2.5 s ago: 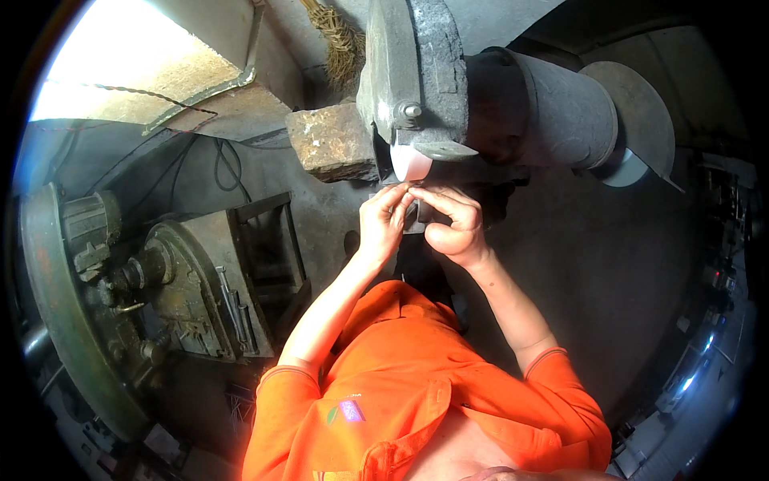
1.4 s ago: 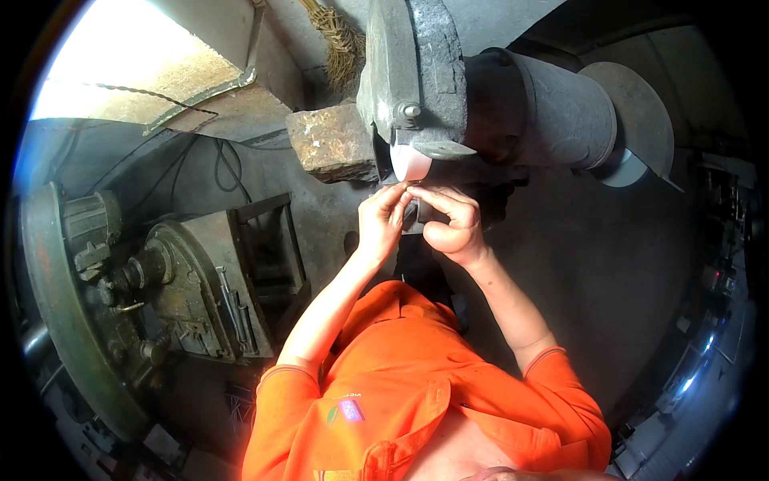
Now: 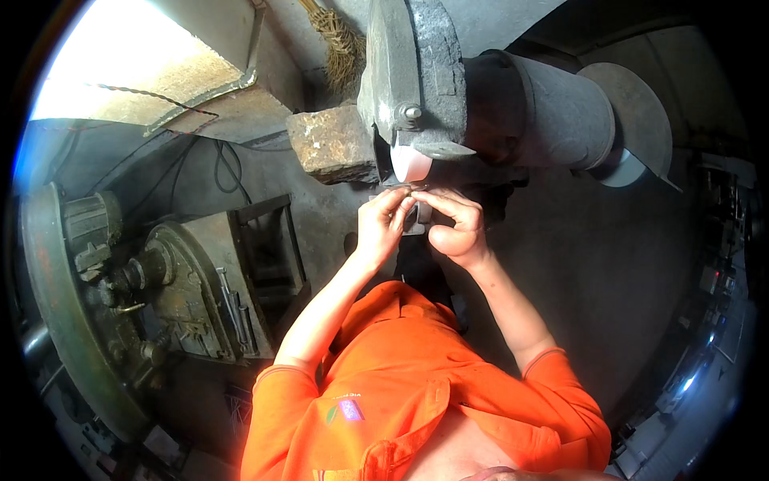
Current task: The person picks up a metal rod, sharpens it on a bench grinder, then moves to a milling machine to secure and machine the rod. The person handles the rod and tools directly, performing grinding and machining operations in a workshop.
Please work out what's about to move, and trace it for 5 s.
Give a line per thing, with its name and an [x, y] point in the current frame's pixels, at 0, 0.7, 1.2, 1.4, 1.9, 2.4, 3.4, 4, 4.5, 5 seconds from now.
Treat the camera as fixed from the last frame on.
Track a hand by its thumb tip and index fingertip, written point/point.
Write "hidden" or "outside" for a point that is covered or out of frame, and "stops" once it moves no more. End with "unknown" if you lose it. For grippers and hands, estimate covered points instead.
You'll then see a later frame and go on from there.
thin metal rod (drill bit): [412, 188] [420, 199] [416, 195] [413, 190] [410, 187] [409, 186] [409, 185] [410, 184] [410, 185] [416, 206]
left hand: [412, 198]/[410, 189] [417, 212]/[418, 202] [416, 206]/[415, 197] [413, 203]/[413, 194] [411, 198]/[411, 191] [412, 198]/[411, 190] [411, 196]/[409, 189] [411, 196]/[409, 189] [411, 195]/[408, 187] [414, 216]/[412, 211]
right hand: [438, 223]/[421, 193] [442, 229]/[424, 207] [435, 223]/[421, 201] [434, 220]/[420, 197] [434, 218]/[419, 194] [433, 215]/[418, 193] [432, 214]/[417, 191] [432, 214]/[417, 190] [433, 214]/[417, 191] [444, 241]/[422, 214]

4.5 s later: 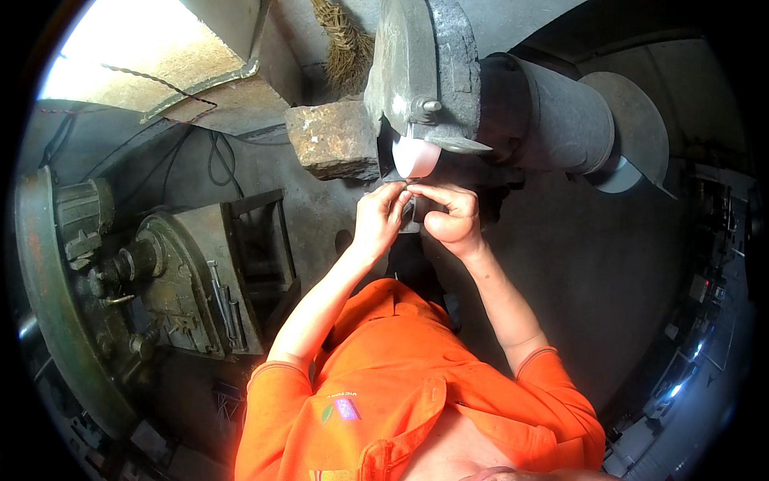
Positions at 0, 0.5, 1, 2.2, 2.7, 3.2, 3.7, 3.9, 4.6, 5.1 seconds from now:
thin metal rod (drill bit): [410, 182] [415, 202] [404, 234] [300, 259] [286, 304] [326, 369] [370, 461] [386, 473] outside outside
left hand: [410, 192]/[407, 184] [412, 213]/[410, 207] [399, 245]/[394, 240] [302, 275]/[303, 269] [298, 316]/[306, 320] [342, 374]/[350, 372] [380, 460]/[379, 452] [392, 472]/[388, 466] outside outside
right hand: [432, 212]/[417, 188] [442, 239]/[421, 211] [428, 269]/[403, 243] [404, 229]/[392, 213] [409, 217]/[398, 205] [411, 213]/[403, 209] [406, 406]/[399, 415] [411, 452]/[411, 460] outside outside

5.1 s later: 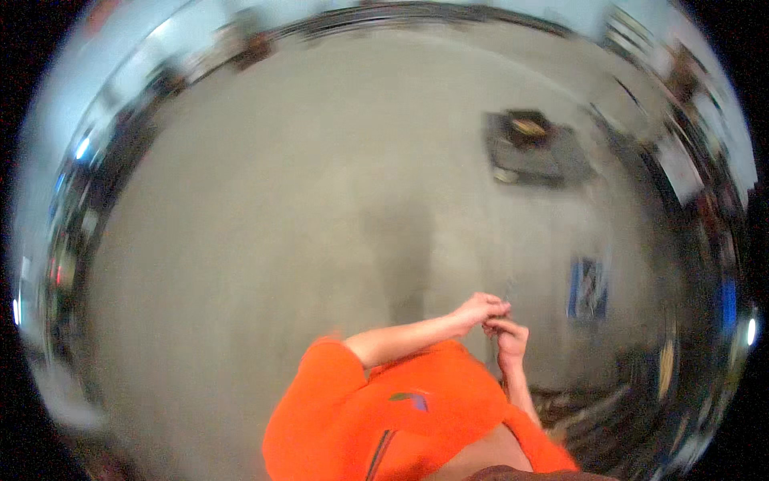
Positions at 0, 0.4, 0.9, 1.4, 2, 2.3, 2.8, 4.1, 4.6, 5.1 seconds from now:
thin metal rod (drill bit): [502, 301] [548, 291] [617, 227] [653, 200] [679, 182] [691, 189] [704, 209] [734, 278] [738, 298] [741, 313]
left hand: [506, 303]/[507, 314] [545, 285]/[543, 288] [605, 207]/[605, 205] [651, 180]/[652, 184] [678, 173]/[676, 176] [690, 182]/[688, 185] [701, 203]/[699, 205] [732, 276]/[732, 278] [736, 296]/[736, 298] [741, 309]/[740, 310]
right hand: [496, 327]/[487, 321] [545, 321]/[542, 307] [616, 249]/[613, 236] [651, 210]/[650, 204] [684, 193]/[681, 190] [693, 196]/[693, 194] [708, 215]/[708, 213] [736, 277]/[736, 278] [740, 296]/[740, 297] unknown

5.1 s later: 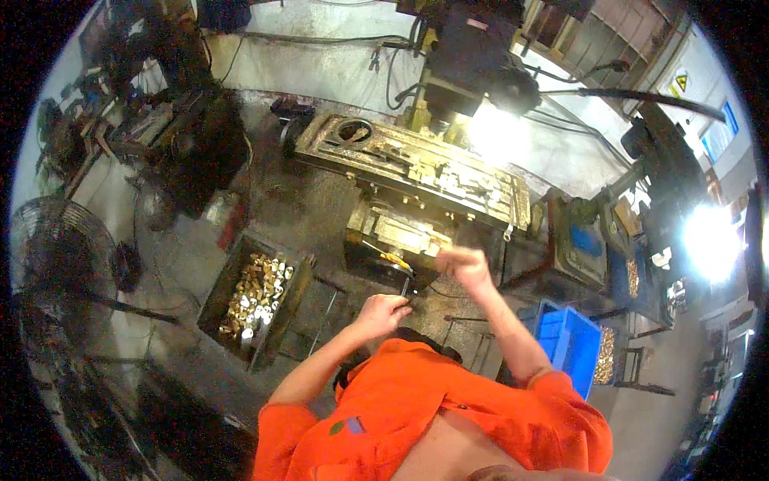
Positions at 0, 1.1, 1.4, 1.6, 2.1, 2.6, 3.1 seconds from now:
thin metal rod (drill bit): [405, 289] [407, 208] [402, 197] [396, 192] [407, 197] [414, 200] [413, 203]
left hand: [410, 311]/[404, 305] [412, 209]/[410, 212] [403, 201]/[401, 207] [398, 197]/[394, 205] [408, 204]/[405, 210] [416, 206]/[413, 211] [415, 209]/[413, 214]
right hand: [456, 269]/[442, 248] [458, 139]/[460, 129] [457, 132]/[463, 122] [460, 129]/[453, 126] [460, 134]/[465, 126] [459, 124]/[458, 116] [459, 127]/[458, 119]

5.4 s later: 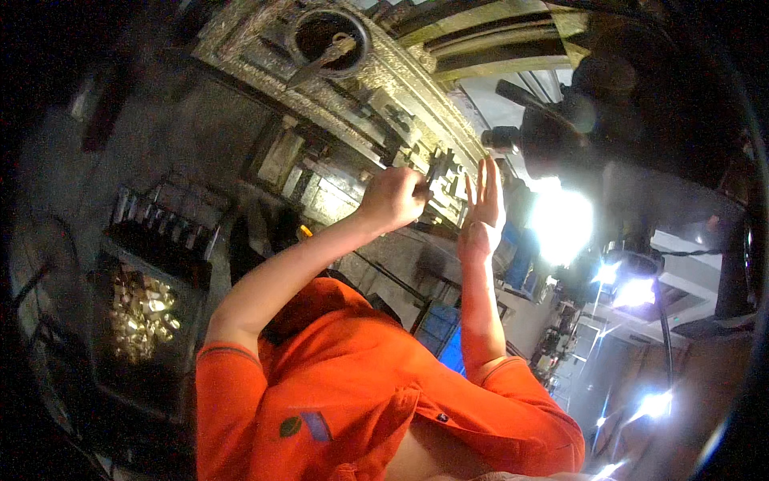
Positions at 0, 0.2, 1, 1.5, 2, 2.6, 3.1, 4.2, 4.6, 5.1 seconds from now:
thin metal rod (drill bit): [430, 176] [432, 190] [448, 140] [444, 134] [449, 138] hidden hidden hidden hidden hidden
dark drill chuck: [501, 139] [496, 145] [479, 136] [475, 140] [472, 140] hidden hidden hidden hidden hidden
left hand: [432, 192]/[421, 189] [433, 202]/[418, 199] [448, 152]/[438, 149] [442, 142]/[444, 136] [452, 144]/[454, 137] [458, 139]/[457, 141] [459, 138]/[460, 139] [452, 135]/[450, 134] [448, 134]/[450, 136] [459, 135]/[461, 136]
right hand: [493, 197]/[506, 161] [496, 167]/[504, 145] [480, 182]/[487, 157] [473, 180]/[484, 155] [476, 158]/[477, 155] [461, 169]/[469, 137] [452, 154]/[451, 147] [448, 138]/[456, 128] [452, 151]/[457, 138] [440, 143]/[441, 138]

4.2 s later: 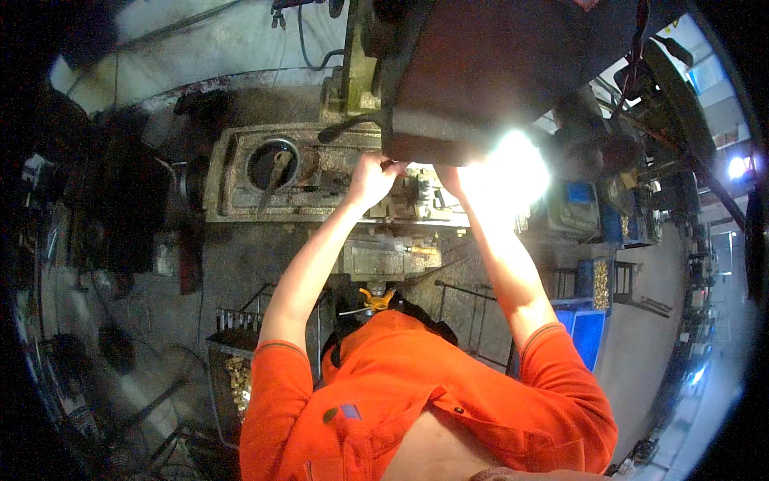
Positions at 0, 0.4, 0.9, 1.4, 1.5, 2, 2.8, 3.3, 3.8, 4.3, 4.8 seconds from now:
left hand: [387, 158]/[388, 158] [387, 159]/[391, 158] [390, 155]/[394, 153] [390, 159]/[396, 161] [389, 159]/[394, 161] [386, 156]/[390, 159] [391, 160]/[393, 157] [388, 161]/[390, 157] [389, 161]/[393, 161] [387, 162]/[388, 157] [369, 160]/[367, 154]
right hand: [409, 154]/[409, 140] [414, 162]/[412, 149] [404, 163]/[404, 157] [415, 156]/[415, 149] [414, 151]/[415, 143] [394, 176]/[395, 165] [404, 166]/[407, 157] [399, 173]/[402, 171] [410, 162]/[414, 158] [396, 161]/[400, 163] [494, 241]/[493, 227]

